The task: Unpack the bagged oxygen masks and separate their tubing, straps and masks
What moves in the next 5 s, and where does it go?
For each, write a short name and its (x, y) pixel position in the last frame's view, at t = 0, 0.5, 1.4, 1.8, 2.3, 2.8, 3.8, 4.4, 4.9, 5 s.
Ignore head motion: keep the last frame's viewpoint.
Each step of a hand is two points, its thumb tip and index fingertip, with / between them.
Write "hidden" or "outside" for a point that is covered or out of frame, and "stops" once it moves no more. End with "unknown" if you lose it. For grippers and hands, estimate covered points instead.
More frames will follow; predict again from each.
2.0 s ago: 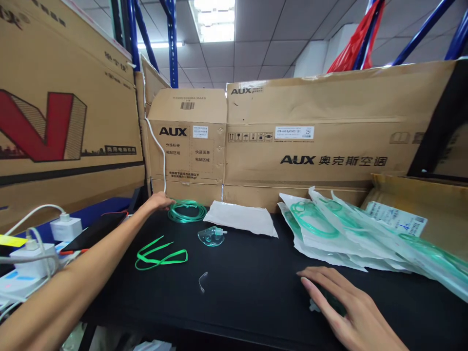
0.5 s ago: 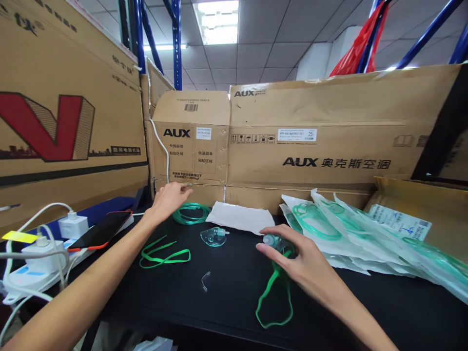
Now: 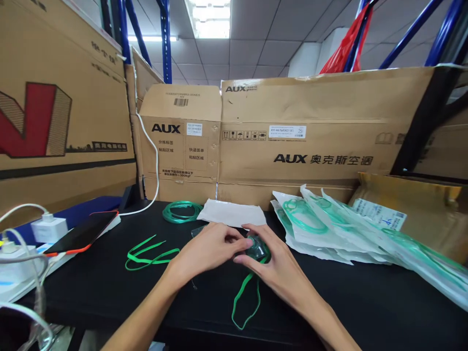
clear green oxygen mask: (255, 249) (239, 245) (255, 236) (277, 225) (259, 238) (265, 241) (269, 239) (282, 224) (265, 244) (266, 244)
green elastic strap: (246, 297) (217, 273) (247, 237) (248, 236) (239, 268) (240, 270) (236, 278) (242, 264) (235, 277) (235, 278)
left hand: (252, 241)/(243, 258) (237, 231)/(236, 230) (253, 242)/(253, 255) (257, 251)/(257, 263) (248, 234)/(245, 238) (243, 236)/(237, 250) (251, 241)/(248, 249) (252, 245)/(249, 254) (254, 244)/(252, 250) (254, 245)/(252, 253)
right hand: (236, 255)/(240, 227) (244, 243)/(243, 236) (253, 231)/(253, 225) (279, 216)/(279, 220) (261, 230)/(251, 227) (261, 236)/(251, 232) (269, 235)/(258, 227) (279, 221)/(279, 227) (260, 245)/(249, 237) (262, 240)/(254, 239)

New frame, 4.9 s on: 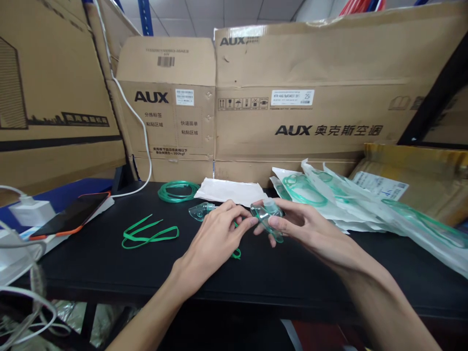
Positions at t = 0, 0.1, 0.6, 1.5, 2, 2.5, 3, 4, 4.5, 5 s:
clear green oxygen mask: (268, 217) (269, 217) (284, 206) (277, 210) (271, 216) (256, 241) (259, 217) (253, 213) (245, 222) (246, 227)
green elastic strap: (237, 253) (237, 253) (233, 239) (242, 222) (149, 227) (152, 224) (146, 228) stops
left hand: (255, 218)/(253, 224) (255, 219)/(253, 227) (236, 237)/(231, 242) (241, 228)/(245, 223) (161, 227)/(160, 223) (164, 230)/(165, 222) (253, 208)/(253, 219) (244, 206)/(250, 207) (242, 217)/(253, 210) (246, 222)/(257, 209)
right hand: (264, 219)/(251, 211) (265, 213)/(256, 213) (270, 203)/(271, 202) (267, 209)/(266, 210) (263, 213)/(260, 211) (248, 245)/(242, 224) (250, 228)/(247, 200) (247, 222)/(243, 194) (252, 218)/(239, 201) (248, 221)/(240, 196)

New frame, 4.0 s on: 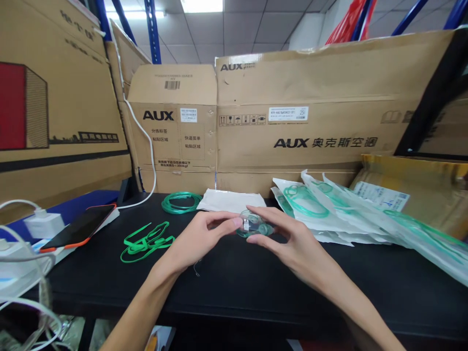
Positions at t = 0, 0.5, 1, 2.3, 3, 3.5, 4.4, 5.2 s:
clear green oxygen mask: (253, 226) (245, 234) (246, 240) (253, 230) (249, 228) (247, 226) (262, 245) (257, 237)
metal nose clip: (246, 224) (244, 230) (246, 233) (254, 218) (251, 215) (249, 213) (252, 236) (244, 231)
left hand: (244, 219)/(251, 219) (243, 230)/(253, 222) (246, 234)/(257, 222) (254, 229)/(255, 231) (251, 221)/(253, 226) (248, 218)/(250, 223) (257, 243)/(262, 221) (249, 242)/(255, 224)
right hand: (248, 235)/(244, 207) (252, 231)/(239, 214) (248, 234)/(241, 208) (253, 223)/(245, 207) (251, 221)/(244, 204) (250, 224)/(242, 208) (255, 225)/(252, 229) (256, 246)/(249, 228)

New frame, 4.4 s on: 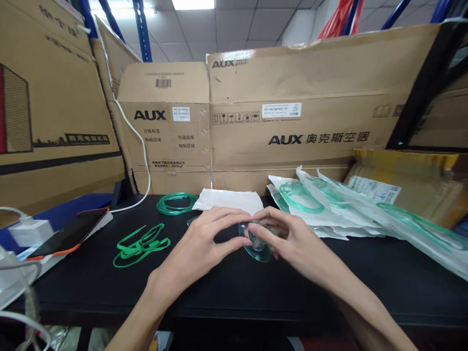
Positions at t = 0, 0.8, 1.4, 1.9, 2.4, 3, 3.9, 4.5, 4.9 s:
clear green oxygen mask: (257, 243) (250, 236) (250, 238) (246, 243) (236, 242) (208, 219) (203, 223) stops
metal nose clip: (246, 234) (239, 230) (237, 229) (194, 268) (189, 263) stops
white and clear packaging bag: (328, 199) (328, 199) (328, 199) (328, 199) (328, 199) (328, 199) (328, 199) (328, 199) (319, 180)
left hand: (251, 241)/(256, 218) (243, 240)/(249, 222) (239, 236)/(246, 215) (202, 277)/(202, 273) (189, 277)/(198, 255) (203, 224)/(205, 213) (200, 226)/(206, 214) (197, 211)/(203, 208) (200, 206)/(205, 207)
right hand: (250, 223)/(246, 227) (250, 244)/(244, 226) (245, 242)/(241, 233) (247, 245)/(245, 230) (240, 246)/(237, 229) (215, 220)/(216, 209) (211, 229)/(207, 211) (292, 175)/(291, 174) (303, 184)/(309, 179)

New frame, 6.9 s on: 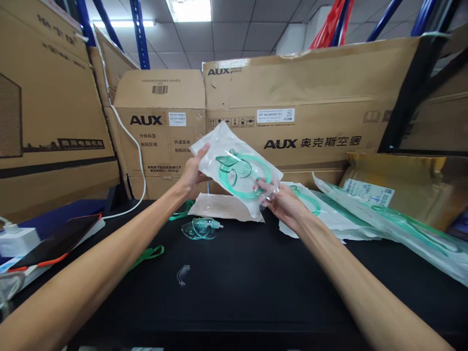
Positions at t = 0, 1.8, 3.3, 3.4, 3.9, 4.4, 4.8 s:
metal nose clip: (182, 275) (182, 275) (185, 269) (184, 269) (181, 275) (177, 283) (173, 279)
white and clear packaging bag: (236, 171) (222, 209) (225, 207) stops
clear oxygen mask with green strap: (235, 167) (242, 229) (239, 244) stops
coiled green tubing: (246, 176) (266, 245) (249, 276) stops
left hand: (211, 145)/(218, 153) (221, 215)/(221, 211) (182, 281)/(197, 258) (182, 279)/(197, 260) (180, 280)/(184, 275) (178, 280)/(181, 284) (186, 268)/(189, 261)
right hand: (257, 181)/(259, 182) (283, 227)/(288, 245) (256, 251)/(256, 257) stops

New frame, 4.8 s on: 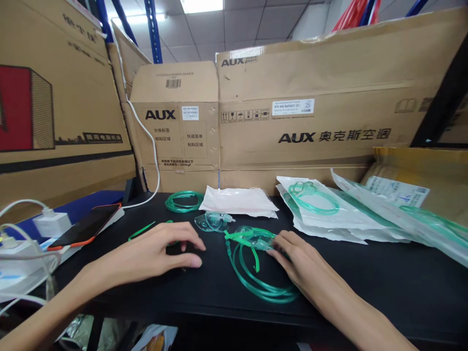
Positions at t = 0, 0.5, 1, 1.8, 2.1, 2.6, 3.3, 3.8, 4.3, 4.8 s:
clear oxygen mask with green strap: (253, 238) (255, 256) (254, 258) (256, 256) (237, 255) (230, 252) stops
coiled green tubing: (263, 270) (264, 275) (265, 273) (283, 280) (296, 276) (302, 279) (314, 279) (315, 285) (268, 200) (187, 184)
left hand: (202, 257)/(204, 251) (276, 235)/(257, 250) (272, 244)/(256, 256) (267, 253)/(255, 252) (247, 234)/(237, 241) (292, 313)/(287, 302) (330, 295)/(309, 281) (308, 243)/(300, 238) (257, 180)/(250, 189) (180, 182)/(177, 182)
right hand: (270, 246)/(271, 252) (276, 249)/(272, 251) (272, 251)/(271, 256) (297, 260)/(281, 253) (296, 258)/(282, 235) (304, 254)/(318, 259) (319, 260)/(308, 242) (312, 243)/(305, 223) (286, 205)/(279, 209) (195, 172)/(194, 177)

